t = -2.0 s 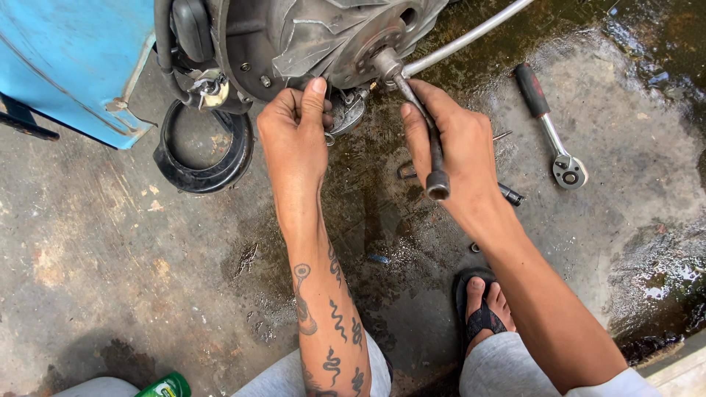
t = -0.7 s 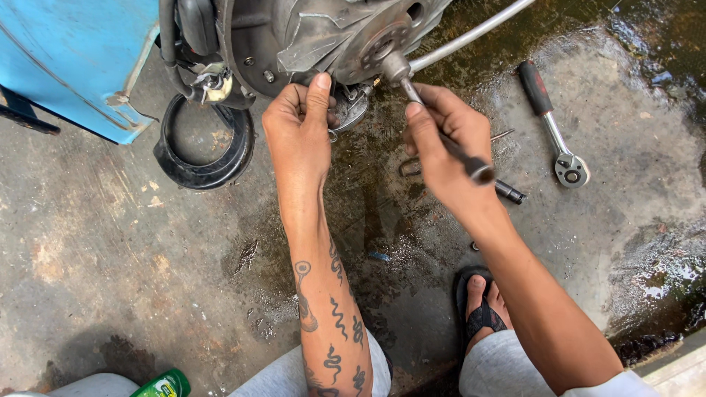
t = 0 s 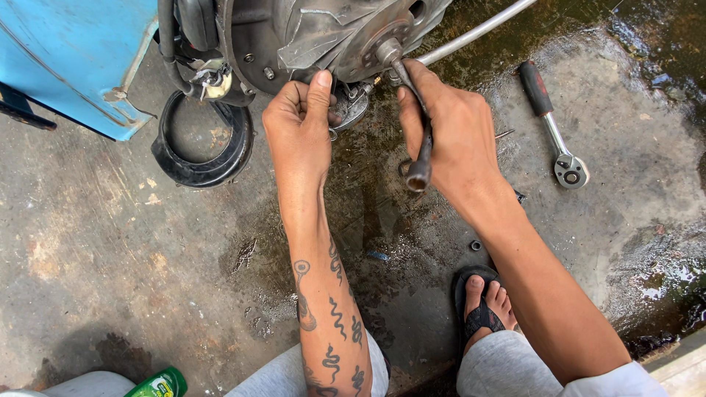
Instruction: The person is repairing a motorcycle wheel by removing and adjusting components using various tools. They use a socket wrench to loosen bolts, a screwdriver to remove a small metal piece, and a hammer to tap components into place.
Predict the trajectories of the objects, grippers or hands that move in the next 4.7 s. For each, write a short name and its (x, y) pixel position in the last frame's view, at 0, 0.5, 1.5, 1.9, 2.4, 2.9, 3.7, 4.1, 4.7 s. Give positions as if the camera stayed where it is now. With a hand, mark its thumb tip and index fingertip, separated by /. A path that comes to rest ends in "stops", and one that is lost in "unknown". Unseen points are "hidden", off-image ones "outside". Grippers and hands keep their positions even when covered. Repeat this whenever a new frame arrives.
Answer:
Y-shaped socket wrench: (426, 126) (434, 112) (434, 132) (426, 129) (430, 112) (449, 138) (511, 166) (551, 163) (540, 165)
finned metal flywheel: (357, 30) (360, 29) (359, 30) (357, 32) (355, 32) (361, 28) (350, 58) (352, 60) (356, 52)
right hand: (404, 94)/(402, 67) (416, 74)/(386, 69) (409, 102)/(408, 69) (405, 96)/(406, 64) (400, 82)/(384, 70) (417, 112)/(400, 105) (509, 168)/(503, 139) (551, 171)/(544, 145) (511, 193)/(519, 183)

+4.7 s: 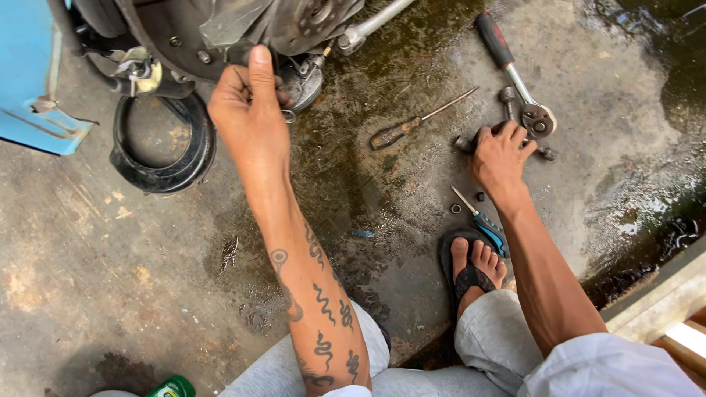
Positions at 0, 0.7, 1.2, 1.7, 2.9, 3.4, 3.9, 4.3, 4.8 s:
dark cylindrical flywheel puller: (468, 146) (302, 25) outside outside outside outside outside outside outside
finned metal flywheel: (285, 20) outside outside outside outside outside outside outside outside
left hand: (258, 50)/(273, 88) (250, 43)/(262, 97) (252, 28)/(242, 93) (246, 39)/(251, 89) (249, 43)/(252, 102) (245, 39)/(250, 93) (180, 1)/(245, 48) (193, 16)/(247, 47) (188, 12)/(245, 45)
right hand: (481, 152)/(487, 141) (323, 56)/(336, 26) (314, 46)/(330, 14) (328, 21)/(324, 46) (303, 12)/(331, 23) (312, 15)/(318, 43) (314, 19)/(332, 60) outside/(315, 43) (313, 28)/(345, 48)

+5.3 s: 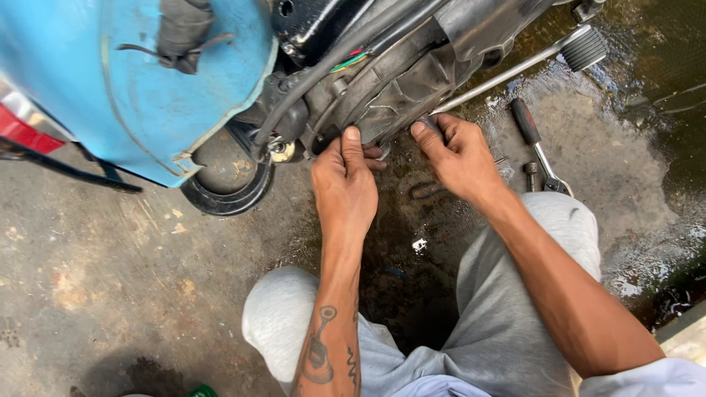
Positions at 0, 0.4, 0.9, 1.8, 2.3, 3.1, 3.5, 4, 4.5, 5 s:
dark cylindrical flywheel puller: (431, 128) (426, 132) (422, 152) (434, 140) (428, 156) (433, 137) (427, 128) (423, 123) (425, 127) (428, 131)
left hand: (349, 131)/(378, 149) (350, 128)/(375, 145) (356, 131)/(375, 152) (357, 124)/(380, 148) (361, 123)/(383, 149) (361, 126)/(383, 159) (355, 126)/(384, 155) (352, 125)/(382, 153) (349, 133)/(376, 157) (353, 159)/(360, 170)
right hand: (417, 124)/(427, 152) (415, 147)/(433, 155) (421, 175)/(430, 167) (435, 160)/(441, 146) (429, 172)/(444, 170) (422, 144)/(435, 137) (416, 138)/(432, 132) (420, 145)/(424, 144) (402, 148)/(420, 149) (406, 145)/(422, 146)

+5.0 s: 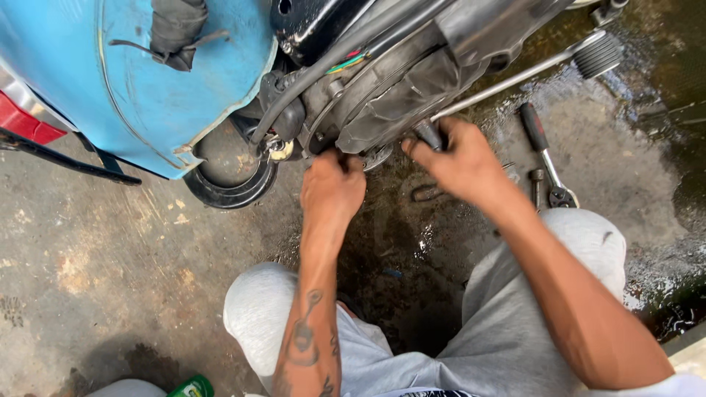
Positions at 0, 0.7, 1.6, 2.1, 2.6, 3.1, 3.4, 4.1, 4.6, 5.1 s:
dark cylindrical flywheel puller: (428, 135) (430, 141) (432, 140) (429, 144) (441, 158) (461, 172) (459, 203) (571, 208) (503, 248) (503, 248)
blue-handled screwdriver: hidden hidden hidden hidden (514, 316) (514, 316) (514, 316) (514, 316) (514, 316) (558, 302)
small metal nut: hidden hidden hidden hidden hidden (447, 169) hidden hidden hidden (433, 221)
left hand: (351, 160)/(358, 170) (348, 135)/(372, 157) (350, 137)/(364, 161) (349, 138)/(364, 162) (368, 151)/(381, 175) (432, 173)/(434, 174) (445, 157)/(452, 181) (443, 201)/(450, 205) (463, 230)/(466, 238) (438, 204)/(445, 207)
right hand: (405, 148)/(422, 150) (421, 124)/(415, 150) (415, 146)/(429, 144) (410, 160)/(424, 148) (433, 176)/(430, 161) (452, 184)/(442, 164) (464, 215)/(462, 199) (565, 224)/(563, 210) (500, 280)/(522, 265) (509, 293)/(517, 281)

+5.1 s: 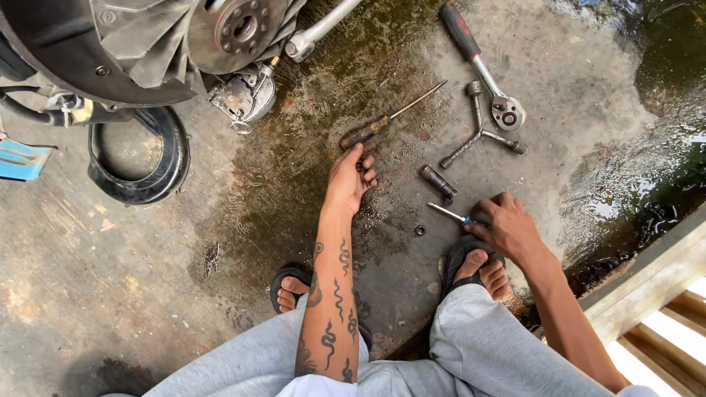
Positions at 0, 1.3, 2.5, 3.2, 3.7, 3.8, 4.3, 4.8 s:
blue-handled screwdriver: (468, 222) (217, 95) (377, 130) (496, 181) (514, 183) stops
small metal nut: (361, 167) hidden hidden hidden hidden hidden hidden (406, 155)
left hand: (360, 145)/(372, 147) (261, 65)/(275, 55) (375, 126)/(379, 122) (395, 153)/(397, 141) (407, 153)/(411, 156) (405, 153)/(411, 155) (414, 157)/(416, 151) (399, 150)/(404, 153)
right hand: (468, 229)/(477, 214) (311, 119)/(311, 104) (403, 144)/(407, 134) (484, 187)/(497, 178) (453, 183)/(456, 178) (451, 184)/(454, 180) (442, 186)/(444, 184) (463, 166)/(465, 158)

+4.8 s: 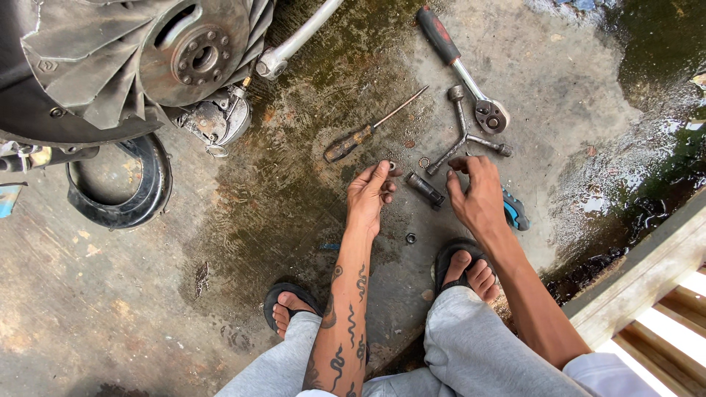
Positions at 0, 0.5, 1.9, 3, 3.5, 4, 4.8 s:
small metal nut: (392, 167) (400, 169) (397, 169) (407, 174) (407, 171) (323, 151) hidden
left hand: (385, 163)/(390, 165) (395, 166)/(395, 167) (393, 170)/(393, 168) (399, 171)/(407, 174) (398, 171)/(401, 170) (317, 141)/(316, 139) (213, 119)/(194, 82)
right hand: (451, 175)/(452, 167) (434, 174)/(434, 162) (425, 201)/(429, 183) (408, 181)/(412, 168) (409, 178)/(413, 164) (324, 142)/(327, 136) (195, 62)/(211, 61)

